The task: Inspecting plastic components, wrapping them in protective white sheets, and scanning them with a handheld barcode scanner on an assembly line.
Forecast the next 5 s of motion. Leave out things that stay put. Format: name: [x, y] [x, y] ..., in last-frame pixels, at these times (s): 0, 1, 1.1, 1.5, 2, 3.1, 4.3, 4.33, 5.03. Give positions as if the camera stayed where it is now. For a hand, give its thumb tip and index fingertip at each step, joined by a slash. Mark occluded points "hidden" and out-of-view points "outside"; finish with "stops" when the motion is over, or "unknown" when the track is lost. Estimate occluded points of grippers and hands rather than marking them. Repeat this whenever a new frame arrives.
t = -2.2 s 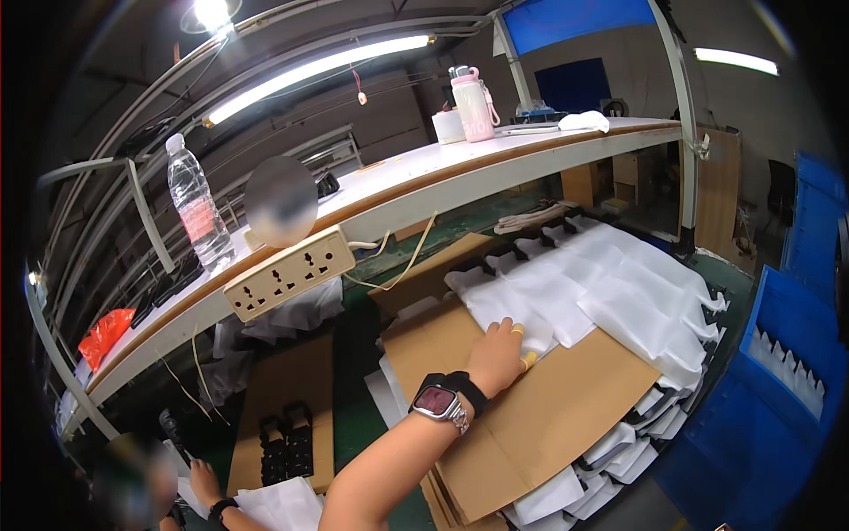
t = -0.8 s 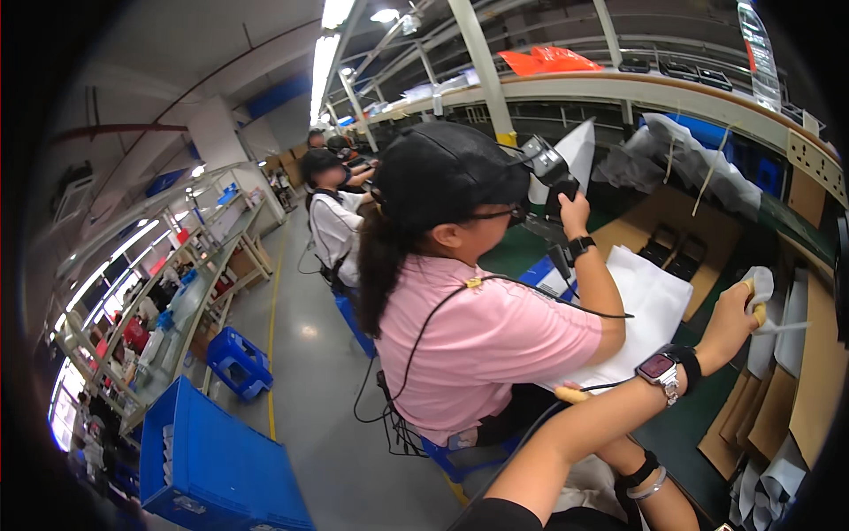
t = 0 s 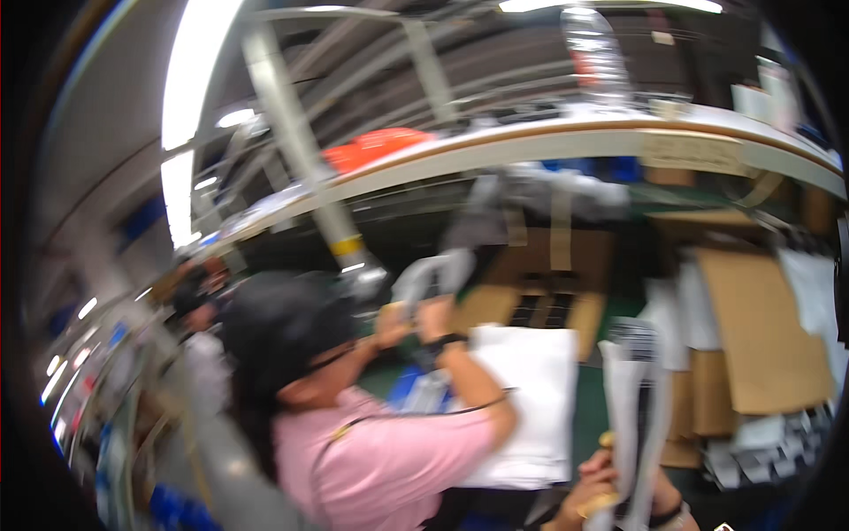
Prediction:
black plastic housing: [639, 412] [624, 399] [621, 395] [616, 384] [630, 379] [629, 354] [583, 307] [584, 307] [589, 313]
white foam sheet: [621, 405] [672, 394] [670, 399] [633, 402] [615, 507] [640, 426] [633, 428] [633, 428] [619, 434]
left hand: [590, 514]/[591, 488] [591, 452]/[587, 432] [592, 445]/[587, 424] [590, 435]/[586, 413] [610, 394]/[616, 389] [629, 392]/[624, 428] [581, 330]/[577, 330] [580, 330]/[576, 330] [604, 334]/[605, 329]
right hand: [625, 455]/[601, 443] [668, 450]/[644, 452] [670, 450]/[650, 449] [634, 480]/[637, 466] [629, 500]/[635, 475] [628, 493]/[637, 471] [629, 487]/[637, 463] [628, 487]/[637, 463] [616, 500]/[628, 469]

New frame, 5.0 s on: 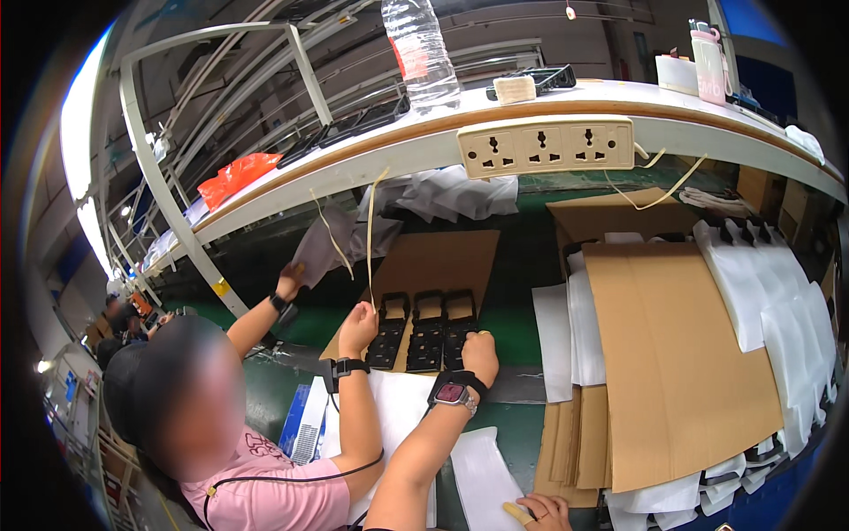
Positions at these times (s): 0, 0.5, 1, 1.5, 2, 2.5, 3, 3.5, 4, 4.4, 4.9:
white foam sheet: [487, 478] [485, 476] [488, 489] [522, 480] [512, 474] [492, 442] [520, 445] stops
black plastic housing: hidden hidden hidden hidden hidden hidden hidden [726, 271] [681, 303] [593, 366] [512, 444]
white foam sheet: [730, 292] [730, 292] [730, 292] [730, 292] [730, 292] [730, 292] [730, 292] [730, 292] [671, 308] [579, 371] [498, 444]
left hand: [482, 349]/[482, 342] [470, 348]/[468, 345] [508, 375]/[490, 366] [521, 470]/[512, 463] [482, 456]/[483, 447] [508, 491]/[515, 441] [533, 431]/[532, 405] [740, 341]/[732, 306] [650, 319]/[637, 298] [542, 386]/[543, 378] [475, 483]/[474, 477]
right hand: outside/[510, 507] outside/[510, 509] [510, 528]/[512, 513] [535, 510]/[543, 505] [531, 511]/[537, 503] [526, 528]/[541, 502] [502, 528]/[502, 506] [495, 518]/[491, 502] [503, 524]/[502, 510] [508, 525]/[506, 509] outside/[513, 518]

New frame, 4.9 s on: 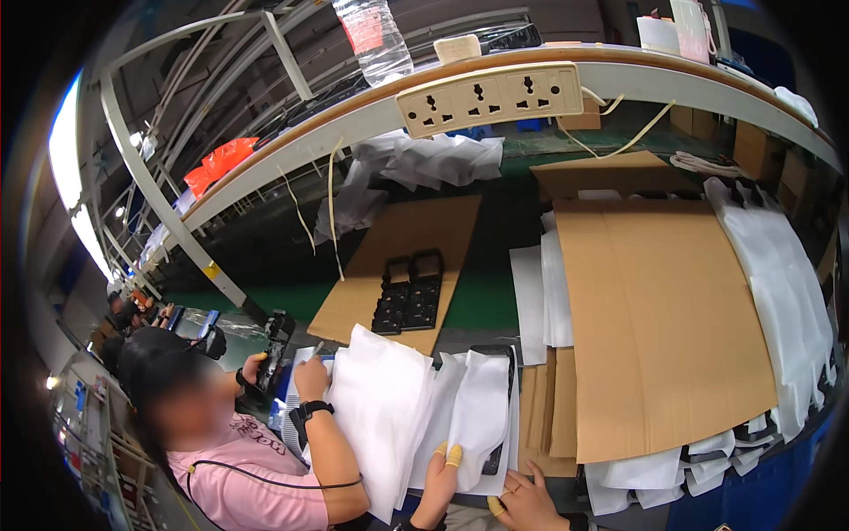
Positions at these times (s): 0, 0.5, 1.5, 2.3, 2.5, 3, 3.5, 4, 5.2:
black plastic housing: [491, 409] [494, 409] [485, 398] [476, 395] [464, 392] [441, 381] [419, 381] [480, 343] [452, 281]
white foam sheet: [479, 409] [484, 405] [437, 402] [473, 362] stops
left hand: [456, 449]/[457, 443] [491, 455]/[466, 425] [497, 451]/[452, 414] [406, 457]/[467, 438] [393, 450]/[454, 435] [378, 435]/[456, 430] [378, 394]/[451, 379] [478, 424]/[450, 372] [468, 303]/[457, 288]
right hand: [491, 500]/[495, 486] [497, 496]/[497, 480] [493, 503]/[489, 482] [490, 498]/[496, 471] [492, 500]/[499, 471] [492, 496]/[498, 468] stops

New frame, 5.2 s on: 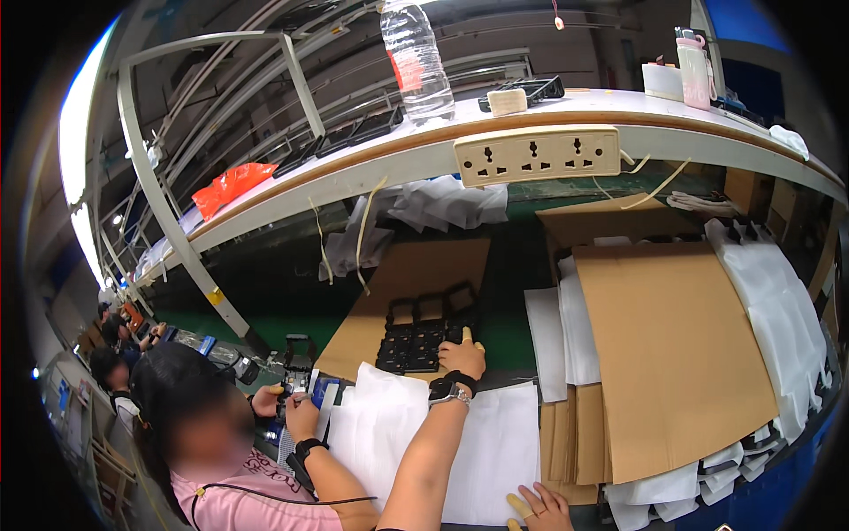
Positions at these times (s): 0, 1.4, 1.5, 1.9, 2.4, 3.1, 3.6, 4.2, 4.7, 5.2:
black plastic housing: [460, 323] [431, 329] stops
black plastic housing: hidden [766, 390] [756, 376] [552, 368] [462, 428] [506, 449] [487, 424] [465, 414] [457, 409] [464, 407]
white foam sheet: hidden [781, 384] [773, 373] [584, 363] [475, 429] [505, 445] stops
left hand: [476, 345]/[464, 330] [730, 415]/[726, 381] [716, 415]/[714, 373] [541, 451]/[502, 398] [484, 488]/[454, 459] [499, 486]/[466, 460] [476, 477]/[466, 454] [440, 493]/[429, 460] [430, 427]/[447, 410] [436, 418]/[455, 411]
right hand: [514, 523]/[515, 496] [497, 524]/[496, 501] [497, 525]/[495, 502] [508, 527]/[509, 501] outside/[510, 507] [513, 530]/[518, 502] [510, 528]/[521, 497] outside/[527, 497] [521, 522]/[522, 504] [521, 522]/[520, 504]

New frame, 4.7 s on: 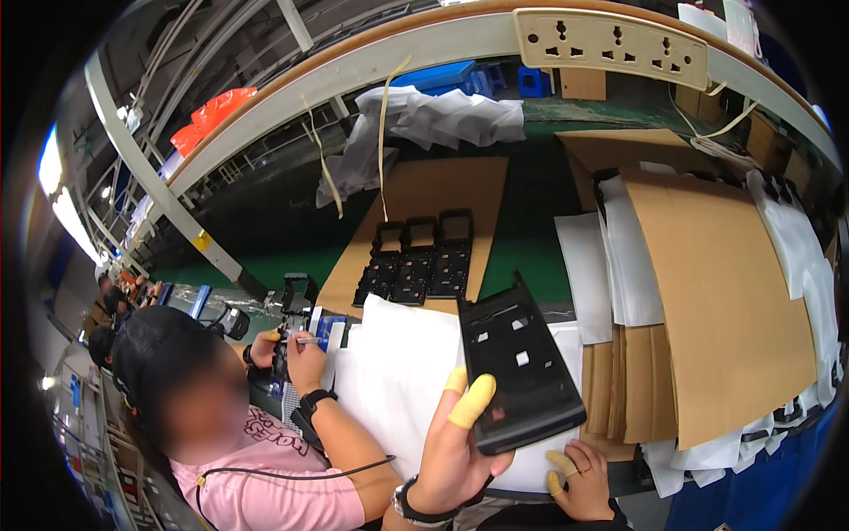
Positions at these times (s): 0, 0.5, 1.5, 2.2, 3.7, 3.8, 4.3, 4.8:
black plastic housing: [517, 365] [528, 360] [526, 344] [484, 244] [462, 251] stops
black plastic housing: hidden hidden hidden hidden [773, 239] [765, 253] [691, 307] [543, 372]
white foam sheet: [783, 239] [783, 239] [783, 239] [783, 239] [774, 249] [763, 262] [682, 303] [530, 369]
left hand: [475, 386]/[493, 360] [481, 372]/[503, 362] [516, 368]/[525, 372] [496, 264]/[492, 258] [775, 288]/[767, 261] [765, 285]/[755, 260] [645, 330]/[653, 278] [496, 418]/[489, 385]
right hand: [552, 478]/[553, 457] [551, 478]/[552, 457] [549, 475]/[550, 455] [547, 475]/[551, 453] [534, 475]/[538, 447] [535, 475]/[540, 447] [539, 474]/[541, 449] [543, 475]/[546, 449]

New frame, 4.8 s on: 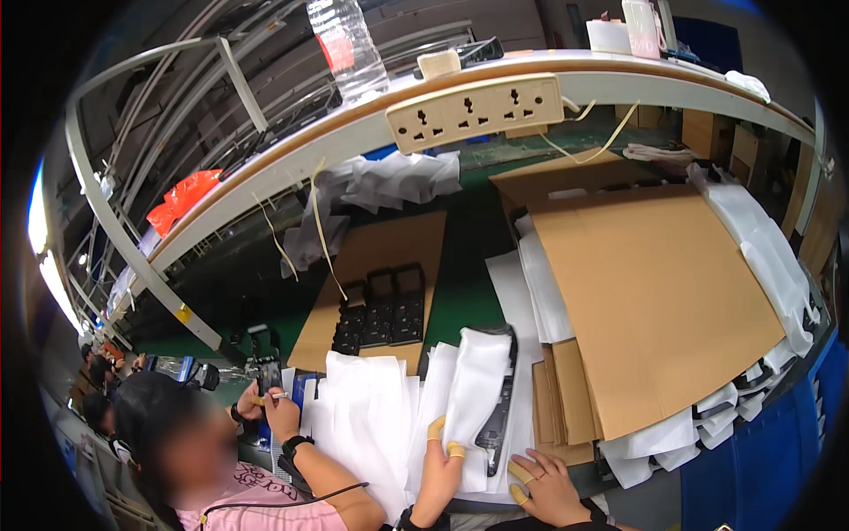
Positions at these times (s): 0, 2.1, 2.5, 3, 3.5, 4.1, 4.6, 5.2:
black plastic housing: [494, 398] [490, 419] [453, 408] [474, 414] [452, 390] [499, 358] [467, 334] [444, 291]
white foam sheet: [474, 396] [451, 403] [465, 364] stops
left hand: [458, 444]/[448, 417] [496, 477]/[465, 438] [408, 457]/[470, 434] [403, 488]/[489, 461] [396, 408]/[465, 381] [504, 433]/[482, 385] [485, 403]/[452, 371] [456, 309]/[438, 302]

